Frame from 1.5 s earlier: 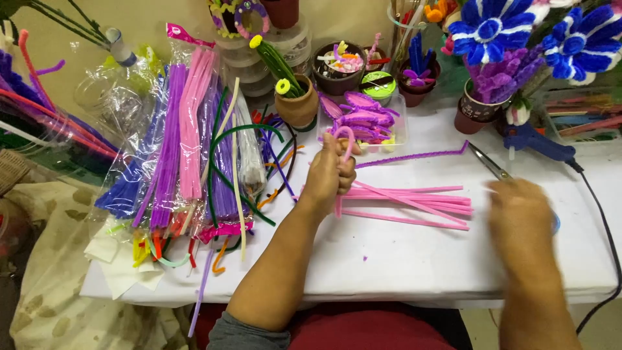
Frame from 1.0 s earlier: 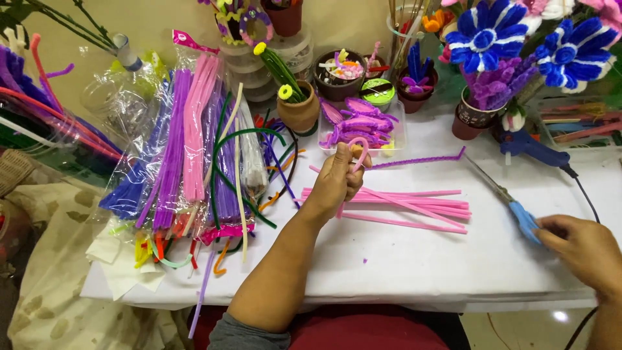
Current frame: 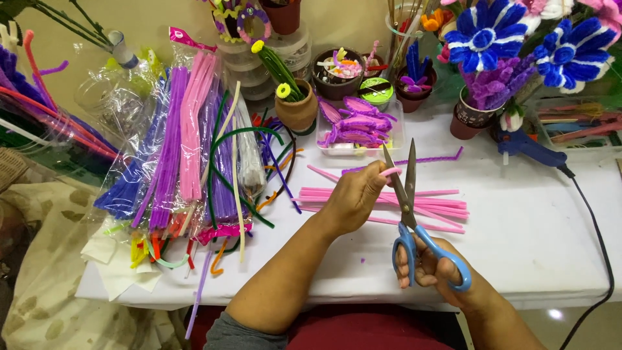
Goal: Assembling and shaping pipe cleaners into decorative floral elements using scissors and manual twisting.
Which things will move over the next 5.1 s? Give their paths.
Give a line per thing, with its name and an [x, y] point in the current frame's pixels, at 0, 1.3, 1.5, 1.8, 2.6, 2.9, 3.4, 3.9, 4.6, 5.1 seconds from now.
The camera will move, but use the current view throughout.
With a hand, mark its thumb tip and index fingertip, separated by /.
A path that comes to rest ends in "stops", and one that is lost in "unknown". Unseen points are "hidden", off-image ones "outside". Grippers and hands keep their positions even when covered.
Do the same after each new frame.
blue-handled scissors: [409, 222] [491, 214] [528, 216] [517, 205] [520, 200] stops
small folded pink pipe cleaner bunch: [377, 178] [375, 178] [375, 175] [372, 174] [372, 170] [368, 161] [369, 163] [376, 184] [376, 164] [377, 153]
left hand: [384, 177]/[400, 173] [383, 169]/[386, 189] [383, 169]/[386, 186] [378, 165]/[378, 187] [377, 166]/[382, 178] [370, 158]/[379, 170] [369, 163]/[381, 176] [379, 174]/[387, 191] [373, 165]/[372, 177] [372, 160]/[371, 158]
right hand: [445, 263]/[401, 266] [486, 256]/[490, 259] [535, 250]/[546, 245] [531, 235]/[539, 222] [380, 150]/[372, 142] [386, 152]/[383, 143] [389, 144]/[386, 147] [386, 154]/[385, 164] [391, 147]/[381, 153] [398, 139]/[396, 138]

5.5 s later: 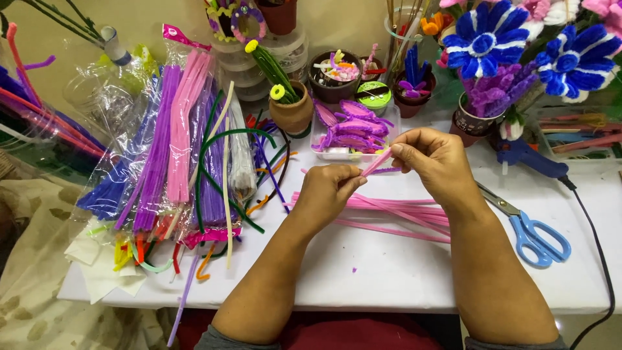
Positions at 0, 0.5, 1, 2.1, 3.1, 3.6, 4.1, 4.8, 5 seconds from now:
small folded pink pipe cleaner bunch: [369, 168] [343, 151] [347, 153] [352, 161] [351, 162] [360, 158] [357, 157] [368, 155] [357, 154]
left hand: [362, 180]/[365, 179] [348, 149]/[354, 147] [352, 154]/[352, 148] [346, 153]/[349, 158] [361, 156]/[355, 168] [362, 171]/[353, 176] [361, 175]/[356, 181] [349, 159]/[346, 162] [347, 153]/[351, 154]
right hand: [392, 146]/[390, 144] [357, 167]/[361, 153] [357, 164]/[352, 158] [350, 166]/[351, 160] [356, 167]/[356, 167] [363, 165]/[365, 167] [356, 173]/[357, 168] [372, 154]/[373, 149] [370, 157]/[372, 152]

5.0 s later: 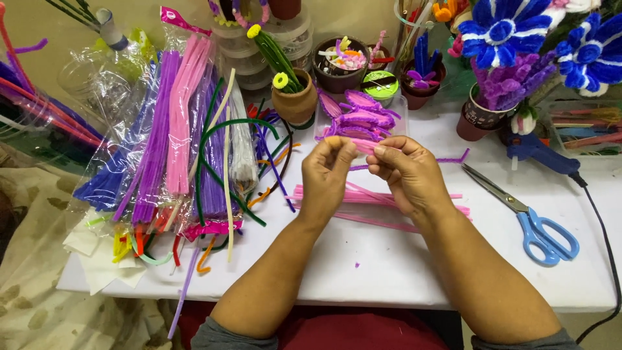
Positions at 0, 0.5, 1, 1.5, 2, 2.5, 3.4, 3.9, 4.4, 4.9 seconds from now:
small folded pink pipe cleaner bunch: [363, 147] [358, 150] [373, 162] [372, 163] [377, 174] [378, 181] [375, 171] stops
left hand: [354, 145]/[357, 147] [357, 143]/[363, 146] [378, 160]/[381, 158] [375, 165]/[377, 163] [381, 165]/[382, 169] [382, 171]/[382, 173] [382, 163]/[382, 162] [377, 159]/[379, 157] [379, 161]/[379, 157] [383, 167]/[382, 162]
right hand: [377, 150]/[379, 144] [374, 150]/[374, 145] [381, 149]/[377, 146] [381, 148]/[376, 152] [381, 152]/[375, 150] [382, 158]/[376, 159] [382, 156]/[380, 156] [380, 150]/[378, 142] [382, 150]/[380, 146] [383, 152]/[381, 154]

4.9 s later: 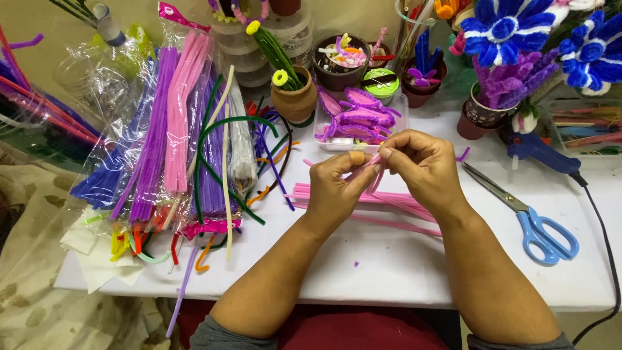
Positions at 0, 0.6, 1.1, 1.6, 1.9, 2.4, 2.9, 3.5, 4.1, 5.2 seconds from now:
small folded pink pipe cleaner bunch: [373, 169] [375, 163] [378, 161] [379, 158] [377, 156] [357, 141] [322, 124] [327, 126] [329, 126] [356, 136]
crimped purple pipe cleaner: [460, 158] [460, 158] [460, 158] [460, 158] [460, 158] [460, 158] [406, 168] [426, 169] [417, 171] [382, 148]
left hand: [381, 167]/[381, 161] [373, 157]/[380, 164] [383, 160]/[385, 175] [377, 159]/[383, 182] [375, 161]/[386, 175] [355, 148]/[371, 160] [320, 130]/[341, 136] [326, 132]/[346, 139] [327, 136]/[341, 146] [353, 144]/[345, 163]
right hand: [382, 151]/[380, 153] [375, 146]/[373, 151] [375, 142]/[371, 149] [380, 138]/[377, 141] [377, 142]/[374, 143] [377, 164]/[374, 160] [376, 164]/[374, 165] [395, 142]/[390, 146] [375, 152]/[367, 156] [374, 153]/[372, 143]

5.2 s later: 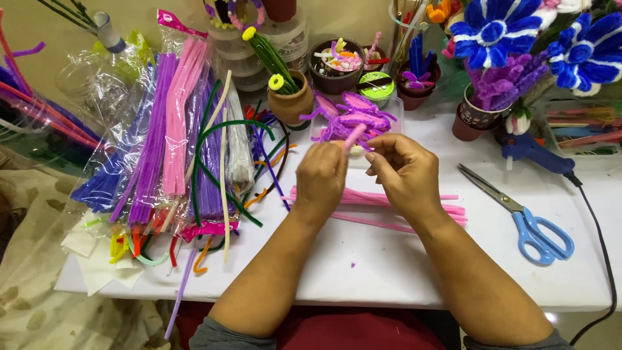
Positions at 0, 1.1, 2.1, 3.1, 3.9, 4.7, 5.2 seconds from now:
small folded pink pipe cleaner bunch: [352, 139] [372, 163] [371, 161] [360, 166] [358, 171] [351, 175] [358, 191]
crimped purple pipe cleaner: hidden [378, 183] [370, 172] hidden hidden hidden hidden
left hand: [348, 147]/[341, 165] [366, 167]/[361, 177] [365, 165]/[358, 182] [369, 168]/[370, 158] [372, 171]/[370, 163] [372, 171]/[371, 165] [376, 170]/[379, 173]
right hand: [370, 156]/[367, 145] [384, 167]/[372, 153] [391, 147]/[377, 155] [369, 160]/[368, 159] [374, 154]/[372, 153] [360, 170]/[370, 163] [366, 170]/[372, 169]

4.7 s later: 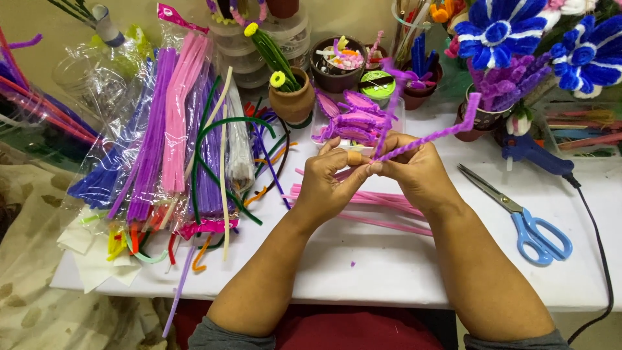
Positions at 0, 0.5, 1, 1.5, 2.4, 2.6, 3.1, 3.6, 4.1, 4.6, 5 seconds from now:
small folded pink pipe cleaner bunch: [354, 172] [360, 188] [348, 188] [332, 194] [354, 178] [352, 193] [352, 206] [365, 183] [367, 185] stops
crimped purple pipe cleaner: [379, 157] [388, 152] [371, 162] [371, 179] [389, 136] [392, 141] [402, 161] [371, 136] [367, 136] [375, 167] [373, 160]
left hand: [375, 168]/[373, 162] [379, 167]/[382, 169] [366, 160]/[369, 163] [358, 174]/[360, 177] [369, 164]/[366, 163] [355, 162]/[370, 180] [369, 181]/[372, 187] [372, 170]/[370, 169] [377, 162]/[384, 154] [374, 173]/[372, 166] [372, 170]/[370, 164]
right hand: [363, 167]/[372, 160] [368, 167]/[374, 166] [365, 166]/[365, 164] [362, 168]/[365, 167] [376, 159]/[376, 163] [377, 165]/[370, 163] [373, 178]/[369, 179] [377, 162]/[375, 166] [375, 165]/[378, 167] [381, 162]/[378, 167] [372, 159]/[376, 158]

